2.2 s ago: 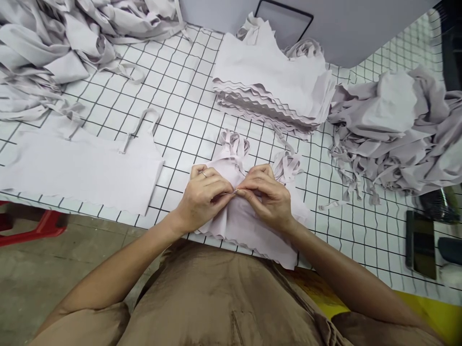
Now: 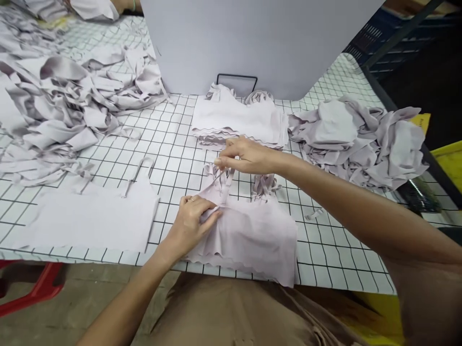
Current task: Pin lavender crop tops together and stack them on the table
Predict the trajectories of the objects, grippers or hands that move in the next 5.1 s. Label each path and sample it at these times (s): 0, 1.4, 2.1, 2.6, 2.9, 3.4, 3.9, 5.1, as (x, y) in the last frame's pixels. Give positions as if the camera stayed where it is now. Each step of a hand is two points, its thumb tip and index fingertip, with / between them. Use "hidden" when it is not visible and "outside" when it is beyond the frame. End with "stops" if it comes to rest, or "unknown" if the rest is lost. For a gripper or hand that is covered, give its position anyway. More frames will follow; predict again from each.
lavender crop top: (245, 234) (235, 231) (266, 249) (267, 250) (257, 243) (240, 239) (238, 239) (242, 236)
left hand: (221, 212)/(217, 214) (252, 175)/(250, 159) (295, 195)/(287, 202) (321, 218)/(296, 213) (277, 223)/(270, 216) (256, 226)/(254, 226) (258, 225)/(255, 227) (243, 237)/(255, 212)
right hand: (215, 164)/(227, 175) (264, 151)/(264, 154) (304, 189)/(296, 182) (297, 211)/(287, 207) (299, 214)/(293, 218) (267, 219)/(266, 224) (264, 222)/(264, 228) (265, 223)/(260, 195)

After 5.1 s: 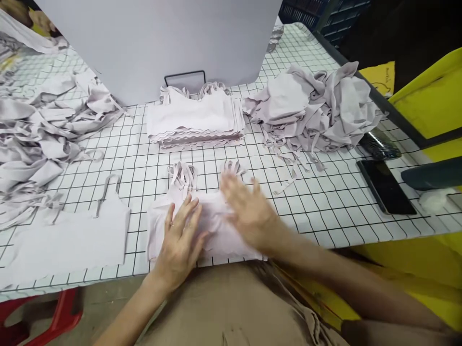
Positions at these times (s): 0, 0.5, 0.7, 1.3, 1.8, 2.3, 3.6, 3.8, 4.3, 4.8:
lavender crop top: (285, 98) (285, 98) (285, 98) (351, 11) (355, 101) (241, 115) hidden hidden hidden outside
left hand: (208, 226)/(207, 201) (167, 228)/(154, 199) (181, 224)/(172, 194) (182, 197)/(184, 179) unknown
right hand: (223, 209)/(215, 183) (301, 174)/(292, 163) (312, 121)/(309, 106) outside unknown

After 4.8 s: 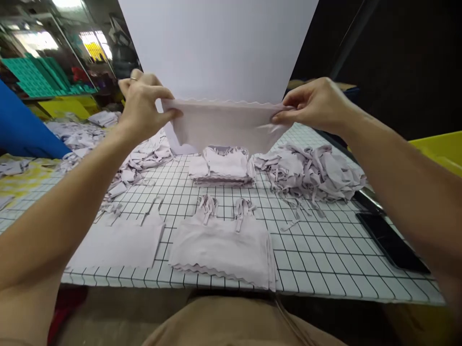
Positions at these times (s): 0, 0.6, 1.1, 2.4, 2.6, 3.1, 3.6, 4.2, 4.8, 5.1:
lavender crop top: (227, 125) (223, 234) (221, 247) (225, 242) (229, 242) (231, 242) (225, 238) (226, 247) (223, 246) (224, 241)
left hand: (181, 105)/(168, 104) (173, 240)/(184, 240) (171, 241)/(174, 233) (212, 240)/(208, 214) (216, 245)/(211, 218) (216, 245)/(213, 219) (198, 213)/(202, 207) (207, 211)/(215, 211) (204, 208)/(215, 214) (209, 221)/(214, 222)
right hand: (270, 121)/(278, 118) (273, 252)/(270, 257) (272, 252)/(272, 246) (246, 245)/(249, 221) (248, 221)/(245, 206) (213, 180)/(212, 182) (208, 174)/(207, 177) (210, 217)/(210, 225) (208, 214)/(215, 223) (209, 204)/(210, 210)

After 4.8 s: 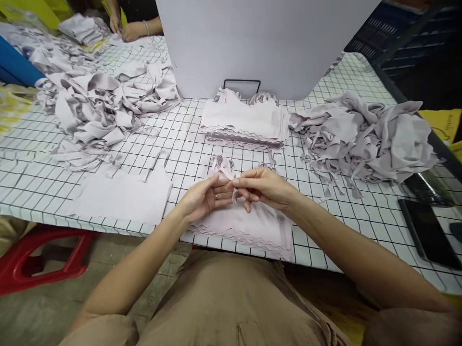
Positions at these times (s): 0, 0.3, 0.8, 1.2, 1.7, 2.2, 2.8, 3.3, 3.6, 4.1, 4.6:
lavender crop top: (242, 219) (244, 214) (243, 214) (242, 213) (239, 214) (238, 214) (238, 214) (237, 213) (238, 213) (239, 214) (238, 209)
left hand: (221, 172)/(234, 180) (229, 189)/(233, 191) (227, 187)/(228, 191) (221, 194)/(216, 187) (217, 196)/(210, 190) (215, 194)/(209, 192) (213, 191)/(212, 193) stops
right hand: (232, 184)/(237, 194) (231, 169)/(230, 176) (227, 189)/(219, 186) (229, 179)/(226, 180) (222, 183)/(221, 188) (222, 189)/(222, 194) (222, 187)/(221, 191) (220, 185)/(219, 189) (219, 186)/(218, 191) (220, 184)/(224, 194) (220, 154)/(228, 161)

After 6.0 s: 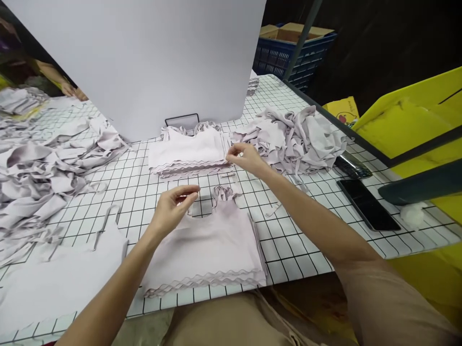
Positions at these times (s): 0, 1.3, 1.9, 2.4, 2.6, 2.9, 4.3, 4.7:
left hand: (202, 195)/(201, 189) (233, 219)/(247, 225) (237, 214)/(242, 215) (240, 234)/(244, 235) (242, 233)/(241, 235) (240, 231)/(239, 234) (213, 228)/(211, 233) (213, 227)/(210, 234)
right hand: (228, 160)/(225, 161) (248, 256)/(243, 264) (239, 272)/(250, 271) (236, 232)/(237, 233) (234, 230)/(235, 229) (234, 223)/(238, 225) (211, 223)/(211, 229) (210, 224)/(211, 231)

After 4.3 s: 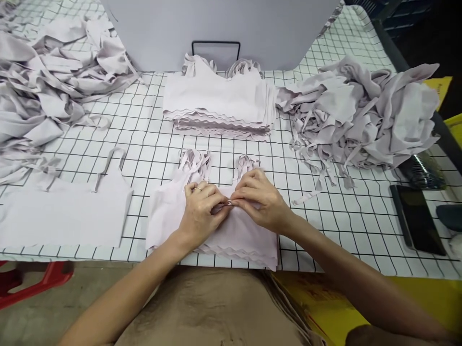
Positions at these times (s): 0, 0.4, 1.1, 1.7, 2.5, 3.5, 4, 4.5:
left hand: (232, 201)/(228, 207) (232, 200)/(226, 207) (231, 201)/(227, 207) (230, 205)/(227, 208) (207, 232)/(205, 198) unknown
right hand: (233, 197)/(231, 203) (231, 198)/(230, 205) (236, 197)/(236, 206) (236, 192)/(246, 198) (221, 245)/(228, 207) outside unknown

